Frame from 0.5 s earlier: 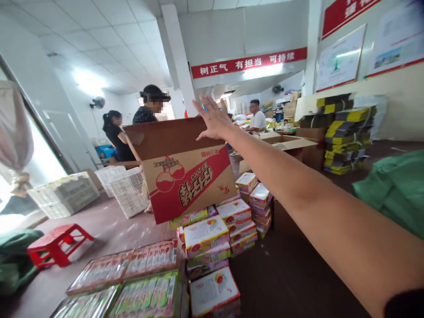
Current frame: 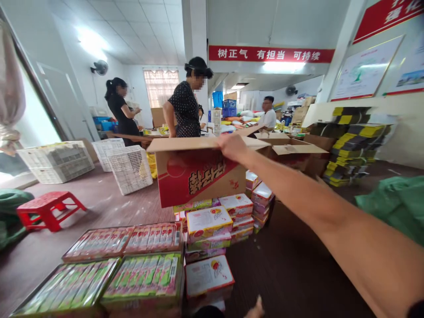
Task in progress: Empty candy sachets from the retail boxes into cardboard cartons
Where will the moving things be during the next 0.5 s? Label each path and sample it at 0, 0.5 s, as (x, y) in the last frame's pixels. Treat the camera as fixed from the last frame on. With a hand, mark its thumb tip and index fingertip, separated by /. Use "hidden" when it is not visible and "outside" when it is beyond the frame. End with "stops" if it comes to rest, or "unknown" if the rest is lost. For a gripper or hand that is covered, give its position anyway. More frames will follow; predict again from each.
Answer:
right hand: (221, 145)/(220, 146) (251, 203)/(239, 188)

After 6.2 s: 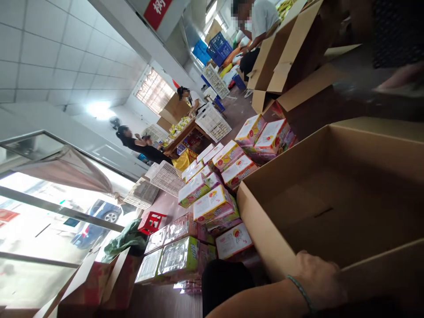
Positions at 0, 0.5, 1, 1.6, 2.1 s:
open cardboard carton with red print: (328, 208) (344, 210) (309, 202) (356, 230) (337, 222)
left hand: (349, 293)/(333, 288) (351, 283)/(334, 272) (387, 296)/(369, 281) outside/(380, 276) (323, 292)/(324, 269)

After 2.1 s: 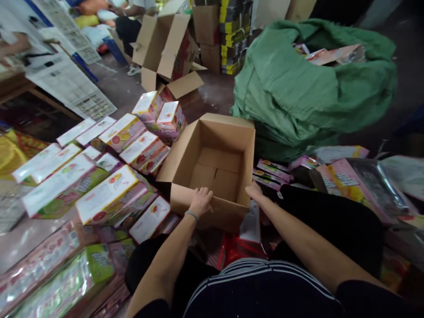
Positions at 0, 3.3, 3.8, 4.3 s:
open cardboard carton with red print: (213, 170) (204, 201) (191, 211) hidden
left hand: (214, 211)/(213, 198) (213, 209)/(208, 202) (199, 214)/(193, 206) unknown

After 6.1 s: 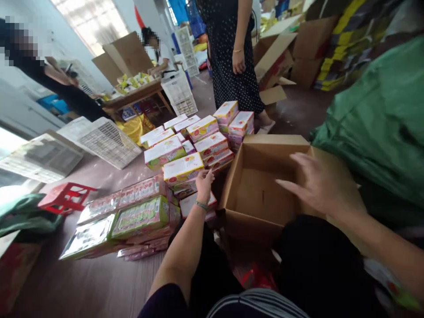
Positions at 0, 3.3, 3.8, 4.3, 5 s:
pink and yellow grapefruit candy box: (184, 170) (257, 166) (261, 158) (262, 154) (270, 152)
left hand: (212, 168)/(211, 172) (250, 158)/(255, 156) (253, 158)/(250, 152) (251, 155)/(245, 153) (234, 146)/(249, 144)

